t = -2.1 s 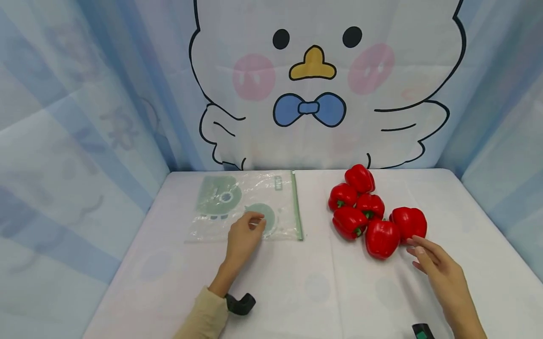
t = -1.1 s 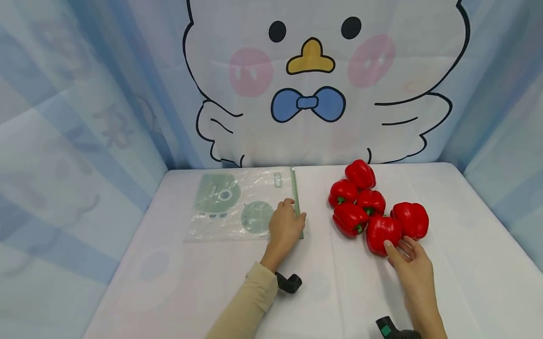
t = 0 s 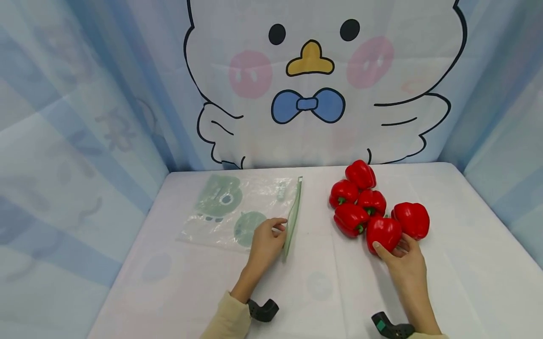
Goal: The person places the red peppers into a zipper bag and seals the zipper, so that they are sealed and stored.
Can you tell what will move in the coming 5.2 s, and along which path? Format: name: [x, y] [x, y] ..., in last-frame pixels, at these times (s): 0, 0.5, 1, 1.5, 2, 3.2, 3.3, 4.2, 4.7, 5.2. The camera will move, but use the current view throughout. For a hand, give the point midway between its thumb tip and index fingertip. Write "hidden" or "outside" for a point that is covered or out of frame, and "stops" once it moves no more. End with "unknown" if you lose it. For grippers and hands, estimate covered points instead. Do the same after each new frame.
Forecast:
clear zipper bag with green print: [244, 212] [246, 214] [245, 212] [245, 212] [244, 213] [252, 221] stops
red bell pepper: [384, 234] [393, 230] [345, 220] [301, 211] [297, 217] [295, 215] [295, 215] [292, 211] [282, 206] [282, 206]
left hand: [286, 227] [284, 233] [285, 234] [286, 233] [282, 229] [299, 237] stops
right hand: [389, 238] [400, 234] [354, 222] [312, 213] [308, 217] [305, 216] [305, 215] [308, 223] [302, 224] [326, 215]

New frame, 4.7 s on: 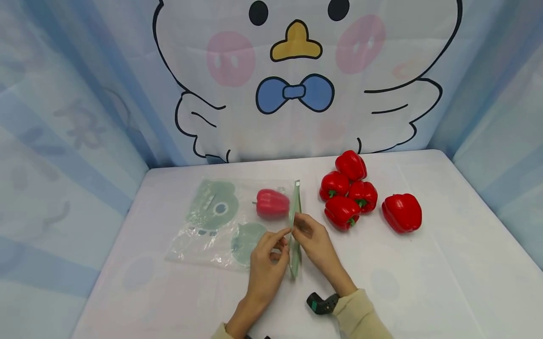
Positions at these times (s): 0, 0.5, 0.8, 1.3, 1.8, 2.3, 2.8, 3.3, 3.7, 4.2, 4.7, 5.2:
red bell pepper: [342, 212] [342, 212] [342, 212] [342, 212] [342, 212] [339, 213] [317, 216] [293, 229] [284, 233] [274, 234] [267, 234] [265, 233]
right hand: [292, 221] [317, 212] [342, 207] [346, 208] [347, 214] [344, 215] [324, 217] [301, 228] [292, 234] [290, 235] [285, 242] [285, 241]

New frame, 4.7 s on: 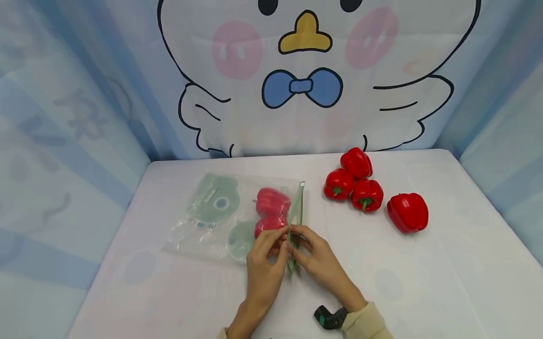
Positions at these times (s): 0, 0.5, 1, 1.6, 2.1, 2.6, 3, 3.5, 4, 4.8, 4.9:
red bell pepper: [408, 213] [408, 213] [408, 213] [408, 213] [408, 213] [407, 212] [409, 212] [409, 209] [401, 202] [352, 210] [345, 213]
right hand: [288, 239] [288, 238] [310, 222] [380, 202] [421, 202] [417, 205] [414, 206] [416, 205] [406, 200] [357, 209] [349, 211]

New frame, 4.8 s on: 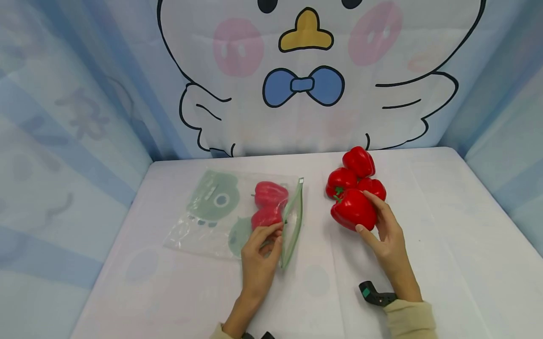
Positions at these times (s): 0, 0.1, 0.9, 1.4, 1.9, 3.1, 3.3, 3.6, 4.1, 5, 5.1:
red bell pepper: [354, 210] [346, 213] [310, 228] [301, 230] [292, 230] [266, 224] [257, 223] [248, 224] stops
right hand: [359, 209] [351, 211] [312, 226] [301, 229] [297, 230] [292, 230] [290, 231] [284, 232] [294, 225] [365, 195] [372, 196]

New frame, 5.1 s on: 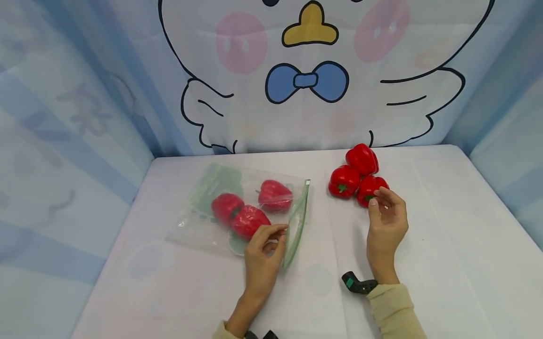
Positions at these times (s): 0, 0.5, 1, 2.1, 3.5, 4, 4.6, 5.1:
red bell pepper: [372, 191] [372, 191] [374, 192] [377, 194] [364, 193] [332, 210] [311, 217] [306, 215]
right hand: [376, 194] [387, 193] [379, 195] [383, 194] [376, 194] [346, 206] [323, 213] [316, 212]

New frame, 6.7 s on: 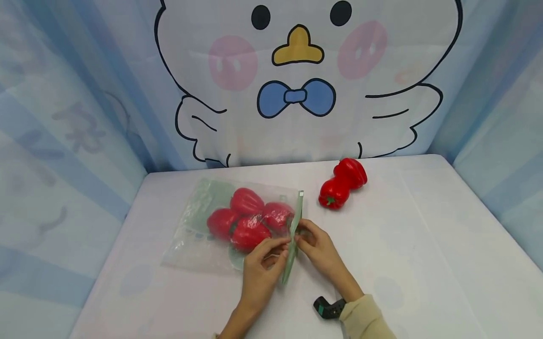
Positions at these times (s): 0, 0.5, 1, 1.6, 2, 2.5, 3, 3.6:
left hand: [291, 245] [291, 245] [292, 244] [293, 237] [292, 234] [290, 235] [288, 236] [287, 228]
right hand: [295, 229] [295, 228] [313, 214] [336, 194] [336, 194] [335, 195] [338, 193] [340, 198]

